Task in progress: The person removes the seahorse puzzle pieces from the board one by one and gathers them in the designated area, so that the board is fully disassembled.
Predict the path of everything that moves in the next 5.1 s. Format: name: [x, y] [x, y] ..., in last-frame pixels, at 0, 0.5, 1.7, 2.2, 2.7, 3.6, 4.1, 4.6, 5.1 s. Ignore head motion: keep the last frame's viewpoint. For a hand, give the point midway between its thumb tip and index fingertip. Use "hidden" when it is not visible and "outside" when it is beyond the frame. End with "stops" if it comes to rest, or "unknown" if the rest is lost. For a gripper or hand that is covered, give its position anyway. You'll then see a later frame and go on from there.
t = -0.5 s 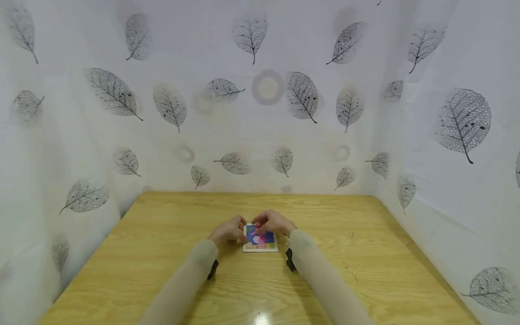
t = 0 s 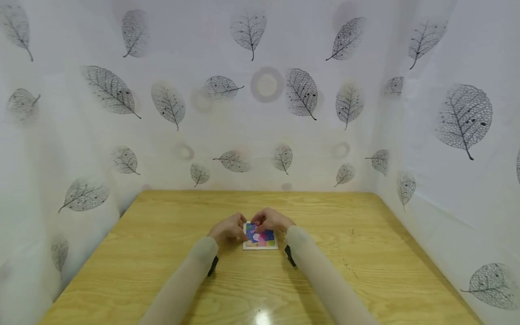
teal and blue corner puzzle piece: [251, 227] [251, 227] [251, 227] [251, 229] [251, 230] [252, 225] [252, 225] [258, 223] [270, 220]
right hand: [253, 228] [253, 228] [251, 227] [250, 230] [249, 231] [252, 227] [253, 226] [257, 222] [268, 220]

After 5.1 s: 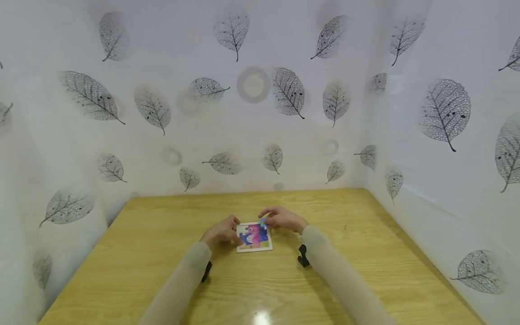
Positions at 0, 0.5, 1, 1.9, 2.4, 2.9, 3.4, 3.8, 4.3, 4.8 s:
teal and blue corner puzzle piece: [262, 221] [269, 220] [278, 221] [277, 221] [276, 219] [277, 220] [277, 220] [277, 219] [276, 221] hidden
right hand: [261, 221] [269, 218] [278, 219] [278, 220] [276, 219] [277, 220] [277, 220] [276, 218] [271, 218] [262, 223]

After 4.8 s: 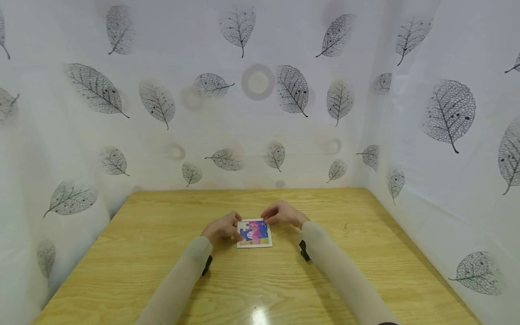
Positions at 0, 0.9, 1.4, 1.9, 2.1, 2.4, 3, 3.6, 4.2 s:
right hand: [263, 220] [252, 225] [249, 227] [249, 228] [249, 228] [249, 228] [249, 225] stops

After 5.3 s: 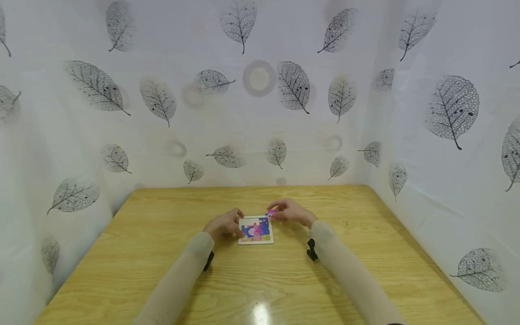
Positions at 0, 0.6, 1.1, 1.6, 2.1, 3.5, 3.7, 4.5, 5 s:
pink seahorse head puzzle piece: [272, 213] [279, 211] [288, 210] [290, 212] stops
right hand: [269, 213] [280, 211] [289, 210] [291, 211] [293, 211] [291, 213] [292, 214] [291, 210] [273, 218]

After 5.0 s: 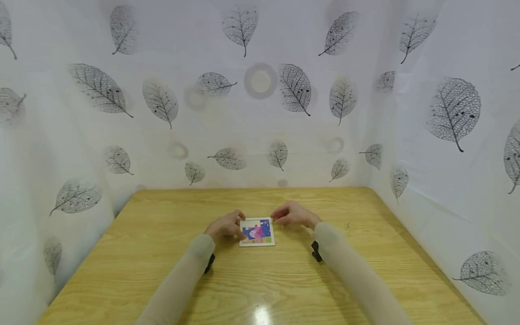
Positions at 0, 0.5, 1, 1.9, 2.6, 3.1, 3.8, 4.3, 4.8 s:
dark blue corner puzzle piece: [265, 223] [265, 223] [265, 224] [265, 222] [265, 220] [267, 217] [283, 206] [291, 209] [299, 208]
right hand: [274, 220] [265, 225] [262, 228] [261, 225] [261, 220] [264, 216] [281, 205] [289, 206] [298, 206]

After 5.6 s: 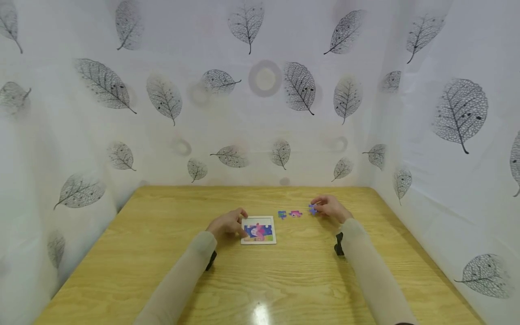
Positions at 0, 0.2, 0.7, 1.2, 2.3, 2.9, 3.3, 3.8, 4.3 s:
right hand: [313, 206] [314, 208] [310, 210] [310, 211] [306, 216] [305, 212] [292, 216] [276, 221] [258, 226]

